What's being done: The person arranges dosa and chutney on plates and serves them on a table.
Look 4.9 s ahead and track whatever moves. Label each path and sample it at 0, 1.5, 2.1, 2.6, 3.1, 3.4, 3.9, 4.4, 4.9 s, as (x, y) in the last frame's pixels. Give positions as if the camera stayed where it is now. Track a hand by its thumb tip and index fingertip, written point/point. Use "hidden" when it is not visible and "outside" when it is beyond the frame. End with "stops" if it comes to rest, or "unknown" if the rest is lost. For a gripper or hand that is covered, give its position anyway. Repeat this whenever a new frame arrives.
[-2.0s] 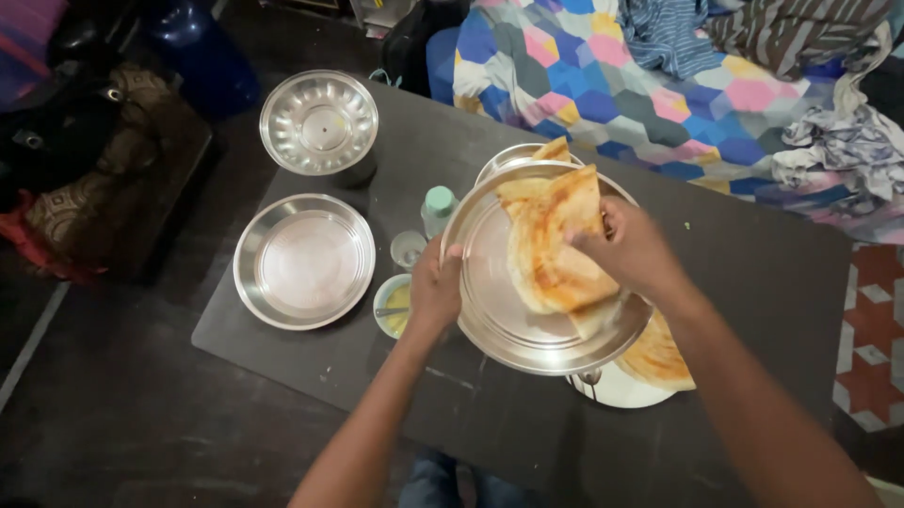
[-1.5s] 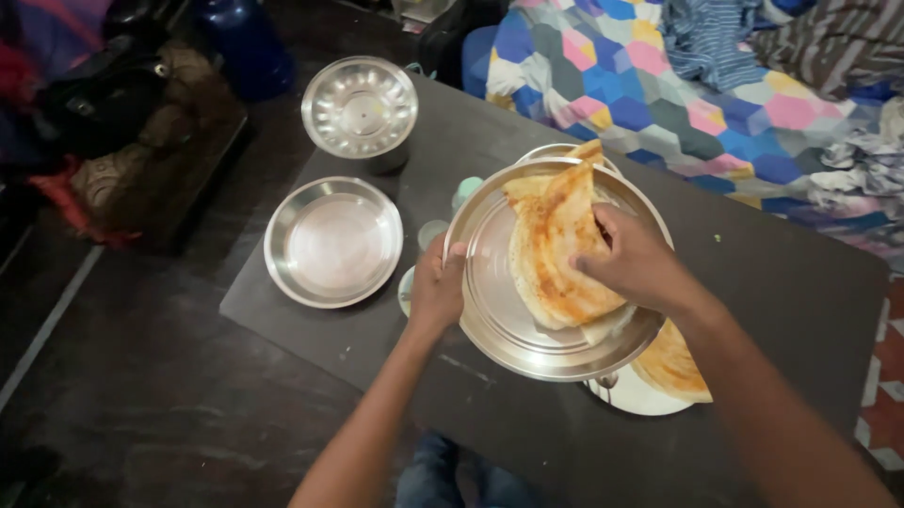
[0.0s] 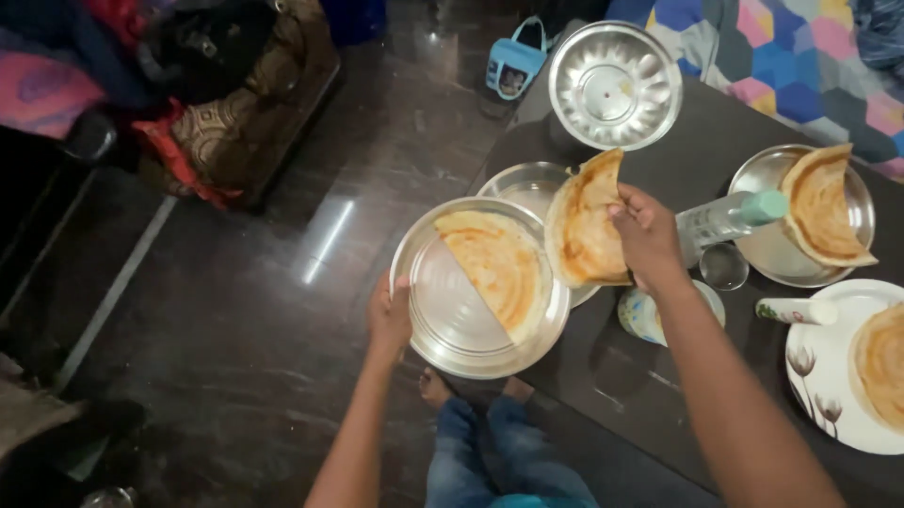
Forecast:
large steel serving plate: (479, 288) (500, 279) (520, 284) (610, 337) (688, 377) (703, 392) (815, 453) outside outside
dark-browned folded dosa: (586, 223) (590, 218) (598, 244) stops
pale folded dosa: (499, 268) (499, 268) (499, 268) (656, 295) (747, 342) (768, 360) (873, 465) outside outside
left hand: (406, 277)/(412, 266) (422, 262)/(427, 252) (441, 260)/(449, 250) (518, 300)/(524, 288) (583, 327)/(587, 308) (599, 341)/(601, 318) (709, 376)/(707, 347) (873, 417)/(863, 398) outside/(898, 407)
right hand: (611, 208)/(606, 186) (603, 273)/(607, 261) (640, 252)/(642, 240) (600, 358)/(626, 309) (706, 381)/(714, 360) (714, 394)/(730, 379) (821, 401)/(893, 352) outside outside

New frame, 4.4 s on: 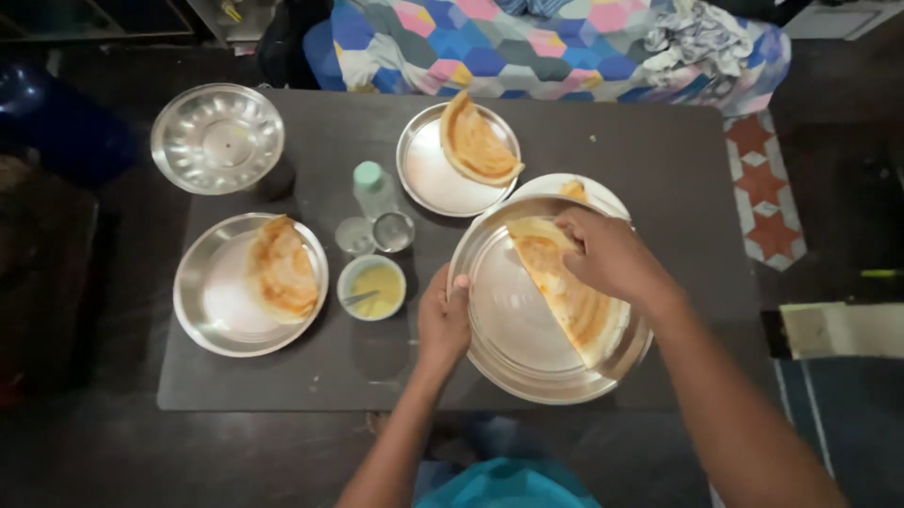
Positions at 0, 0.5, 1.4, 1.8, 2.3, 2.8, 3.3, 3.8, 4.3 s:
large steel serving plate: (549, 299) (597, 293) (596, 303) (568, 317) (563, 297) (573, 296) (578, 286) (604, 289) (683, 256)
pale folded dosa: (575, 289) (626, 280) (688, 227) (627, 234) (611, 220) (604, 207) (624, 204) (652, 203) (652, 203)
left hand: (463, 277)/(472, 265) (521, 270)/(519, 257) (531, 303)/(523, 291) (502, 316)/(497, 306) (497, 294)/(494, 287) (506, 291)/(501, 283) (516, 283)/(511, 275) (536, 284)/(532, 274) (625, 270)/(609, 257)
right hand: (564, 254)/(561, 223) (637, 246)/(631, 226) (702, 223)/(685, 216) (626, 208)/(615, 202) (616, 202)/(605, 194) (614, 219)/(618, 198) (633, 211)/(632, 202) (650, 211)/(652, 196) (745, 223)/(744, 216)

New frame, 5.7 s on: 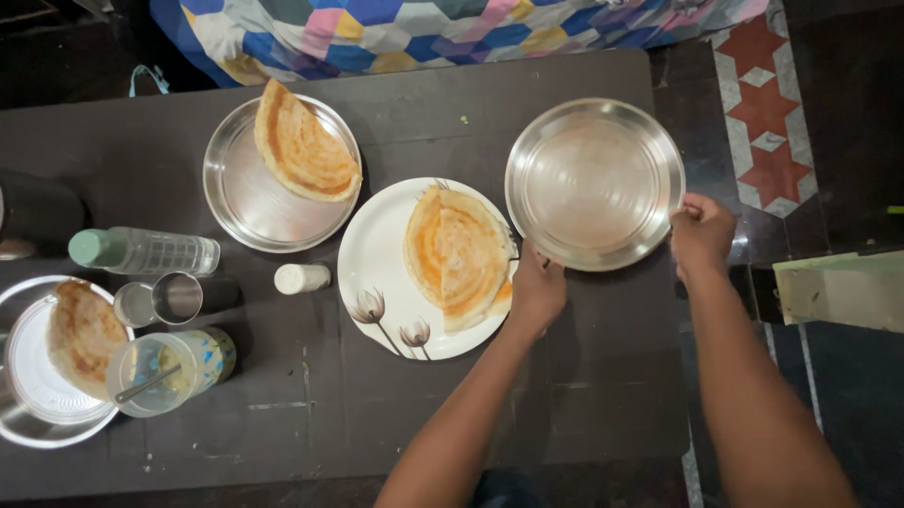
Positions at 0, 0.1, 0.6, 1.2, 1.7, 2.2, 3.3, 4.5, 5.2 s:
pale folded dosa: (470, 258) (470, 258) (445, 246) (446, 257) (428, 251) (430, 252) (450, 253) (475, 241) (475, 241)
left hand: (555, 257)/(542, 231) (555, 258)/(548, 236) (467, 289)/(450, 273) (443, 296)/(435, 292) (467, 310)/(466, 290) (456, 246)/(454, 234) (443, 242)/(449, 216) (329, 332)/(312, 301) (186, 331)/(138, 295)
right hand: (674, 210)/(680, 195) (669, 212)/(677, 198) (479, 231)/(459, 204) (448, 212)/(441, 198) (447, 209)/(452, 202) (463, 258)/(468, 246) (483, 294)/(488, 266) (333, 327)/(321, 301) (216, 311)/(196, 251)

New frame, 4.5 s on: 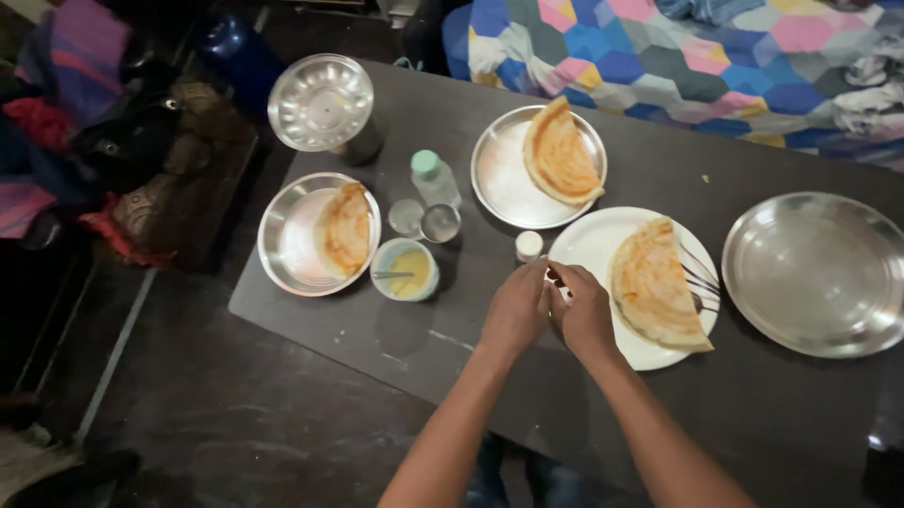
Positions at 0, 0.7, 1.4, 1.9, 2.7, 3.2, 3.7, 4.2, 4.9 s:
steel tumbler: (439, 223) (439, 223) (417, 216) (423, 214) (456, 191) (474, 169) (491, 154) (486, 153) (463, 126)
small steel plate: (538, 167) (538, 167) (538, 167) (538, 167) (538, 167) (538, 167) (521, 157) (541, 152) (549, 142)
orange-ringed folded dosa: (561, 155) (561, 155) (561, 155) (561, 155) (561, 155) (561, 155) (543, 149) (561, 136) (566, 124)
left hand: (547, 286)/(544, 257) (432, 247)/(416, 209) (423, 242)/(410, 206) (415, 239)/(408, 195) (457, 228)/(443, 153) (494, 201)/(460, 134) (506, 187)/(477, 122) (502, 182)/(474, 126) (487, 149)/(441, 107)
right hand: (549, 284)/(548, 260) (439, 245)/(454, 194) (433, 233)/(436, 200) (428, 239)/(438, 197) (457, 228)/(467, 165) (523, 205)/(525, 193) (512, 232)/(515, 222) (546, 221)/(552, 208) (533, 210)/(541, 202)

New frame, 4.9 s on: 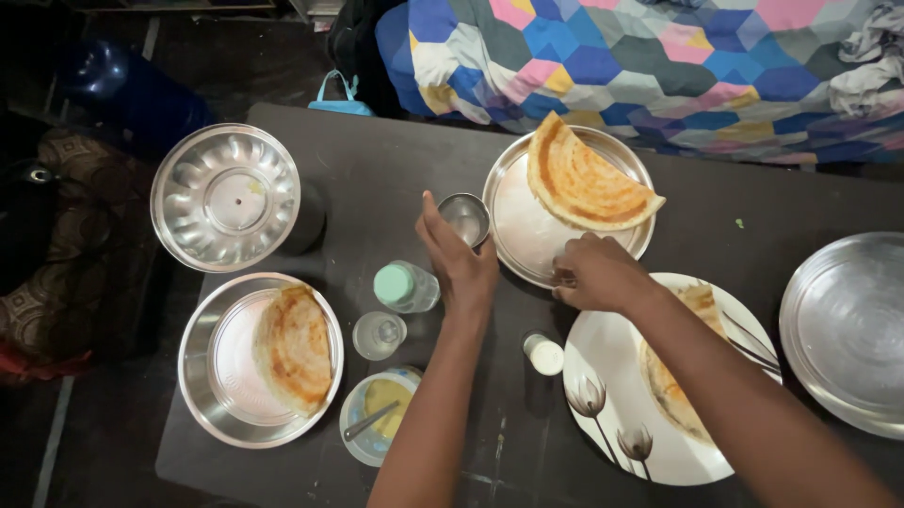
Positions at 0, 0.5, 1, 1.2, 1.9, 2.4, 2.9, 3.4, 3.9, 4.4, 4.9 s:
large steel serving plate: (853, 330) (853, 330) (853, 330) (853, 330) (853, 330) (853, 330) (853, 330) (887, 314) (848, 372) outside (510, 489)
steel tumbler: (462, 222) (447, 209) (439, 208) (433, 205) (432, 215) stops
left hand: (491, 232)/(424, 191) (476, 220)/(405, 190) (470, 225)/(410, 210) (463, 225)/(417, 205) (499, 261)/(494, 275) (629, 353)/(615, 328) (755, 383)/(734, 348) (836, 389)/(822, 365) (709, 401)/(692, 389) outside (445, 505)/(441, 489)
right hand: (558, 294)/(566, 281) (533, 282)/(536, 267) (478, 226)/(460, 194) (470, 223)/(457, 203) (561, 260)/(557, 254) (631, 266)/(642, 246) (821, 343)/(846, 331) (892, 375)/(900, 376) outside (692, 418)/(674, 415) (575, 425)/(570, 403)

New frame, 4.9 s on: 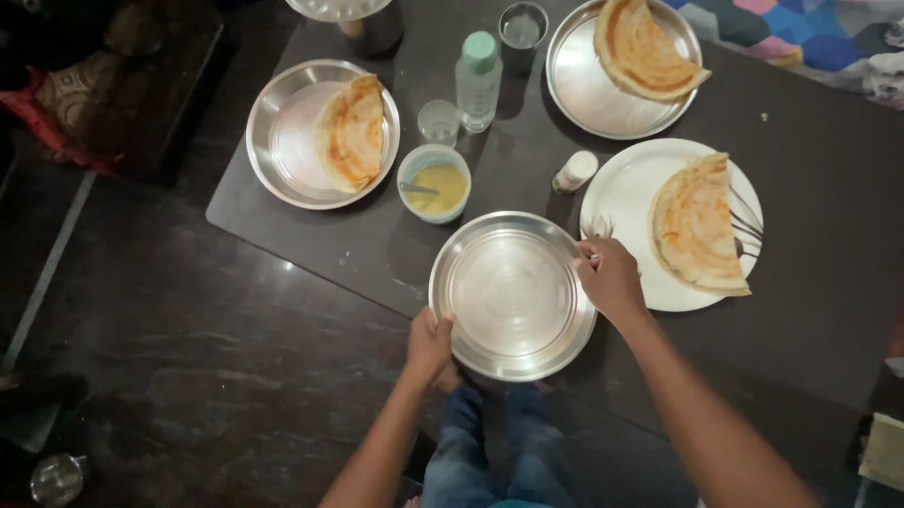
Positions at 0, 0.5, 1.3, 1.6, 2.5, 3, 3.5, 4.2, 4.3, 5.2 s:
large steel serving plate: (513, 295) (491, 297) stops
pale folded dosa: (696, 227) (696, 227) (703, 242) (761, 285) (764, 300) (765, 304) (798, 323) stops
white plate with tulip print: (671, 224) (671, 224) (682, 239) (745, 273) (772, 304) stops
left hand: (448, 314)/(445, 307) (449, 297)/(431, 287) (626, 248)/(602, 230) (686, 268)/(669, 239) (759, 281)/(747, 263) (757, 284)/(760, 263) (763, 269)/(756, 250) (487, 235)/(476, 214) (455, 226)/(442, 206) (496, 228)/(501, 212)
right hand: (577, 261)/(577, 245) (590, 254)/(592, 237) (762, 267)/(760, 259) (817, 321)/(816, 316) (814, 309)/(818, 305) (829, 318)/(853, 305) (772, 277)/(788, 256) (487, 234)/(490, 218) (459, 236)/(464, 218) (519, 221)/(531, 204)

